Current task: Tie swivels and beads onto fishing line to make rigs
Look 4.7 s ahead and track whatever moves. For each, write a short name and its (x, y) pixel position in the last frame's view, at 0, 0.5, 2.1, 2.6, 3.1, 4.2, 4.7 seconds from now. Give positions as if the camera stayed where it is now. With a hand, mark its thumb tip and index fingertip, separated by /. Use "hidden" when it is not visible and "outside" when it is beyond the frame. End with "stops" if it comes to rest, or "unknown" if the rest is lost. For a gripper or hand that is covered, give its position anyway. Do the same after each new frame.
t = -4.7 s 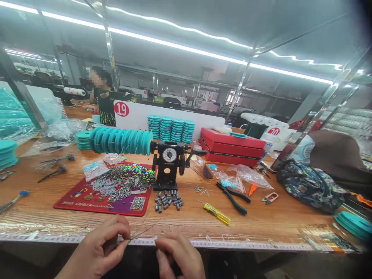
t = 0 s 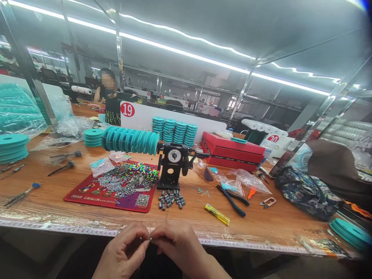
fishing line rig with beads and swivels: (150, 238) (152, 239) (153, 240) (154, 240) (154, 238) (159, 225) (162, 233)
right hand: (154, 243)/(149, 245) (155, 244)/(151, 243) (159, 240)/(154, 240) (158, 244)/(154, 245) (156, 240)/(153, 245) (160, 220)/(162, 235) (160, 229)/(166, 239)

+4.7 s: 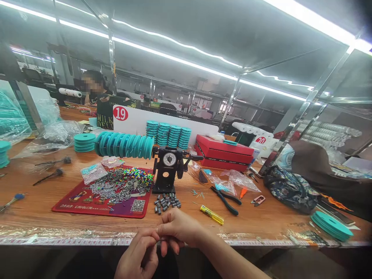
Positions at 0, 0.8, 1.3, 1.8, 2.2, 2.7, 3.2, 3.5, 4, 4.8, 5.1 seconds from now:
fishing line rig with beads and swivels: (158, 237) (152, 257) (150, 263) (150, 249) (150, 244) (152, 244) (147, 257) (146, 257) (146, 257) (146, 255) (143, 258)
left hand: (153, 245)/(159, 249) (154, 253)/(151, 258) (151, 261)/(151, 265) (151, 258)/(155, 254) (147, 256)/(151, 257) (146, 253)/(153, 252) (147, 258)/(145, 262) (148, 256)/(144, 263) (146, 261)/(145, 267) (145, 256)/(143, 260) (144, 254)/(140, 261)
right hand: (157, 233)/(163, 243) (152, 265)/(150, 268) (156, 273)/(153, 276) (157, 251)/(153, 253) (154, 242)/(155, 251) (157, 238)/(151, 250) (157, 270)/(151, 265) (151, 266)/(146, 272) (151, 263)/(149, 263) (154, 263)/(152, 261) (147, 266)/(143, 272)

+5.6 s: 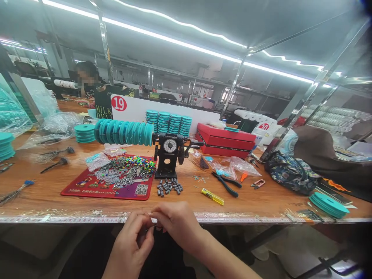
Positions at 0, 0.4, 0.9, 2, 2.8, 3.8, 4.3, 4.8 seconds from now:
fishing line rig with beads and swivels: (153, 222) (153, 224) (147, 235) (150, 230) (147, 237) (148, 226) (144, 236) (148, 226)
left hand: (151, 226)/(153, 231) (150, 230)/(152, 233) (150, 234)/(147, 240) (147, 236)/(146, 241) (146, 235)/(146, 240) (143, 234)/(150, 235) (144, 233)/(143, 238) (145, 232)/(150, 233)
right hand: (154, 214)/(155, 221) (160, 214)/(158, 216) (150, 245)/(147, 258) (160, 223)/(158, 225) (152, 245)/(154, 263) (154, 219)/(150, 228) (149, 243)/(144, 250) (151, 216)/(151, 225)

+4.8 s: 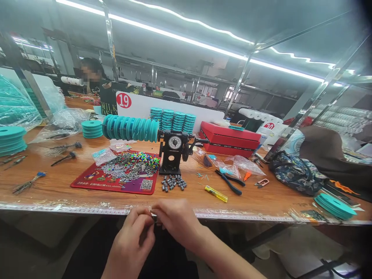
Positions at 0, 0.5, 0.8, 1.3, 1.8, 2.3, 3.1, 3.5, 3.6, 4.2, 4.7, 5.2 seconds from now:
fishing line rig with beads and swivels: (154, 219) (152, 227) (150, 228) (151, 221) (154, 221) (150, 229) (152, 224) (150, 230) (150, 231) (150, 221) (152, 226) (155, 232)
left hand: (151, 224)/(156, 226) (153, 226)/(150, 231) (153, 226)/(147, 234) (150, 227)/(151, 231) (151, 229)/(153, 231) (150, 230)/(149, 234) (150, 229)/(151, 231) (151, 228)/(147, 237) (150, 231)/(148, 235) (147, 225)/(149, 228) (151, 232)/(147, 237) (156, 234)/(153, 240)
right hand: (157, 210)/(157, 218) (157, 236)/(155, 235) (150, 238)/(146, 241) (155, 220)/(154, 223) (161, 212)/(159, 214) (153, 241)/(150, 248) (158, 213)/(156, 214) (153, 240)/(148, 251) (155, 240)/(152, 250) (151, 213)/(149, 222) (169, 209)/(167, 210) (160, 254)/(148, 254)

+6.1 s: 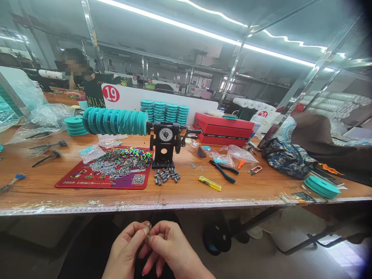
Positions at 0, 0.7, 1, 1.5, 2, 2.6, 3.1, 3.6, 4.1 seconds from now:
fishing line rig with beads and swivels: (149, 228) (153, 230) (152, 229) (146, 240) (147, 239) (147, 237) stops
left hand: (151, 226)/(147, 235) (151, 230)/(148, 241) (152, 227)/(147, 239) (145, 237)/(139, 247) (146, 239)/(140, 248) (147, 238)/(140, 249) (145, 235)/(137, 247) stops
right hand: (145, 237)/(148, 241) (156, 239)/(154, 246) (155, 239)/(152, 247) (152, 247)/(146, 258) (150, 247)/(148, 250) (150, 236)/(153, 241) (149, 242)/(152, 246) (150, 236)/(150, 236) (148, 240)/(151, 235)

